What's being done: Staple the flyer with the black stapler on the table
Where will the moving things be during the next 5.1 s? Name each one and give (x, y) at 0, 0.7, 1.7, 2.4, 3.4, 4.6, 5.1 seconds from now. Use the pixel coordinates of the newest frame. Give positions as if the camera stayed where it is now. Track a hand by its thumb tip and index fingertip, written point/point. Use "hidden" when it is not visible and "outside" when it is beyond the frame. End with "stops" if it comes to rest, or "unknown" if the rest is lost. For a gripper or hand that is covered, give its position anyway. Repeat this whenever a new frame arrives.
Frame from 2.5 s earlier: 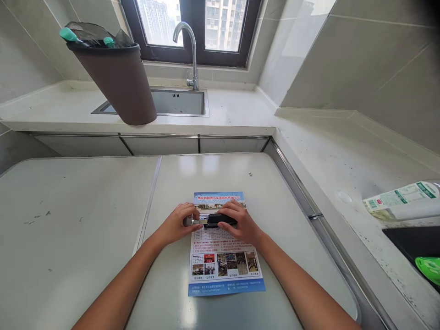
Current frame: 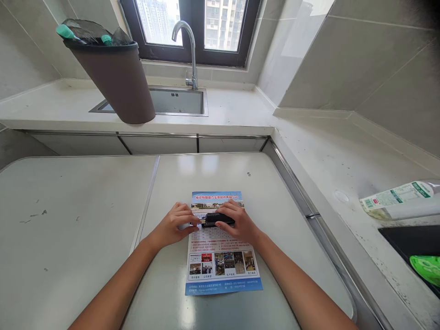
left hand: (198, 227)/(200, 224) (197, 221)/(198, 221) (194, 220)/(197, 217) (191, 213)/(198, 211) (192, 212)/(196, 213) (200, 226)/(201, 220) (190, 225)/(194, 223)

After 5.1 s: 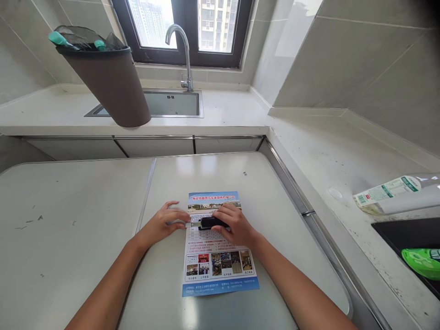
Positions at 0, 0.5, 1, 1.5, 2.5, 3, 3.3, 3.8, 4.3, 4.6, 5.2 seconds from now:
black stapler: (213, 223) (209, 231) (241, 193) (236, 196) (227, 206) (226, 206) (229, 205) (234, 195) (207, 231) (248, 223) (165, 237)
blue and white flyer: (217, 242) (217, 242) (216, 247) (204, 256) (209, 247) (209, 248) (210, 249) (206, 250) (214, 249) (253, 238) (258, 237)
left hand: (187, 227)/(190, 224) (199, 227)/(201, 220) (187, 220)/(202, 204) (185, 213)/(199, 208) (187, 211)/(197, 205) (188, 211)/(197, 205) (187, 212)/(196, 205) (190, 210)/(195, 203) (180, 201)/(183, 200) stops
right hand: (211, 228)/(210, 219) (204, 238)/(204, 226) (247, 192)/(244, 186) (241, 193)/(237, 189) (230, 208)/(216, 203) (233, 211)/(215, 205) (233, 215)/(213, 207) (245, 200)/(236, 184) (220, 243)/(202, 225) (261, 228)/(244, 212) (259, 191)/(253, 187)

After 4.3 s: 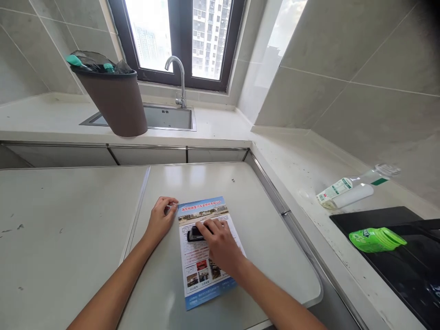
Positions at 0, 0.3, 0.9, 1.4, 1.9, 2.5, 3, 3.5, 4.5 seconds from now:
black stapler: (201, 233) (238, 221) (162, 238) stops
blue and white flyer: (208, 247) (242, 236) (246, 234) (243, 235) (193, 246) (166, 253) stops
left hand: (176, 204)/(178, 204) (176, 204)/(178, 205) (174, 202)/(176, 205) (118, 204)/(115, 207) (101, 210)/(103, 214) (102, 206)/(104, 213) (106, 208)/(106, 210) (106, 208)/(106, 210) (107, 205)/(107, 207)
right hand: (213, 242)/(196, 226) (248, 227)/(234, 213) (246, 194)/(240, 191) (228, 198)/(229, 184) (181, 204)/(183, 188) (167, 195)/(160, 193) unknown

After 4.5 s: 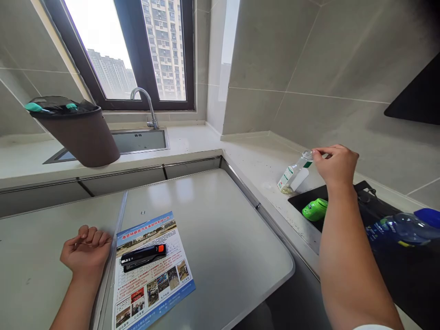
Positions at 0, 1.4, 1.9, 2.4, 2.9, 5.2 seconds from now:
green flip-top bottle: (315, 210) (230, 245) (213, 264) (210, 261) (208, 250) hidden
left hand: (82, 238)/(82, 240) (212, 269)/(217, 255) (202, 258)/(207, 264) (198, 252)/(202, 255) (201, 253)/(200, 245) unknown
right hand: (314, 150)/(316, 149) (221, 250)/(227, 235) (209, 274)/(220, 250) (215, 265)/(208, 256) (210, 261)/(189, 258) unknown

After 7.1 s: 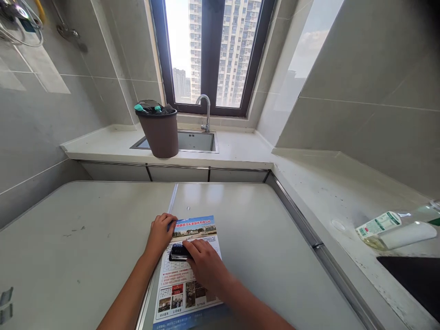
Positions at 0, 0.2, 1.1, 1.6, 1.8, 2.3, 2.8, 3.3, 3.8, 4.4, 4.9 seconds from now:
black stapler: (184, 252) (184, 252) (229, 219) (226, 221) (226, 221) (230, 221) (228, 222) (206, 239) (198, 254) (226, 252) (225, 252)
blue and white flyer: (191, 269) (191, 269) (193, 265) (193, 267) (193, 266) (190, 267) (190, 268) (190, 270) (200, 270) (230, 271) (228, 267)
left hand: (174, 221)/(178, 221) (175, 221)/(178, 222) (175, 220)/(178, 222) (175, 220)/(178, 221) (175, 220)/(177, 222) (175, 219)/(178, 221) (175, 220)/(178, 221) (175, 221)/(178, 221) (174, 219)/(178, 216) (202, 244)/(209, 241) (202, 244)/(209, 242)
right hand: (190, 259)/(182, 244) (193, 260)/(183, 244) (234, 225)/(230, 213) unknown

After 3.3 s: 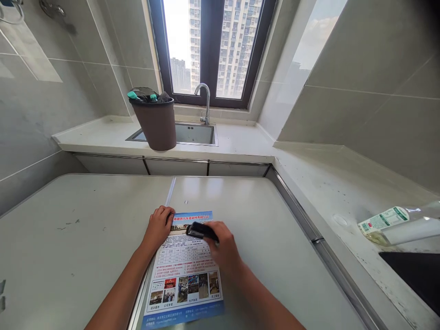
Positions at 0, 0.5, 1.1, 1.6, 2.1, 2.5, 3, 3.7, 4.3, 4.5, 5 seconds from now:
black stapler: (203, 232) (195, 248) (224, 247) (224, 247) (222, 246) (226, 247) (229, 245) stops
blue and white flyer: (186, 263) (196, 263) (227, 264) (225, 261) stops
left hand: (172, 214)/(175, 214) (171, 212)/(174, 209) (199, 238)/(207, 235) (199, 238)/(206, 235) (198, 238)/(205, 234) (198, 236)/(205, 234) (208, 252)/(212, 241) (208, 251)/(211, 245) (209, 254)/(211, 244) (209, 255)/(210, 245) (207, 264)/(211, 238)
right hand: (209, 236)/(204, 226) (202, 253)/(196, 242) (231, 252)/(226, 241) (230, 253)/(226, 242) (227, 253)/(223, 241) (229, 253)/(226, 239) (239, 242)/(234, 234) (245, 244)/(234, 235) (242, 243)/(234, 235) (238, 237)/(234, 234) (230, 250)/(228, 238)

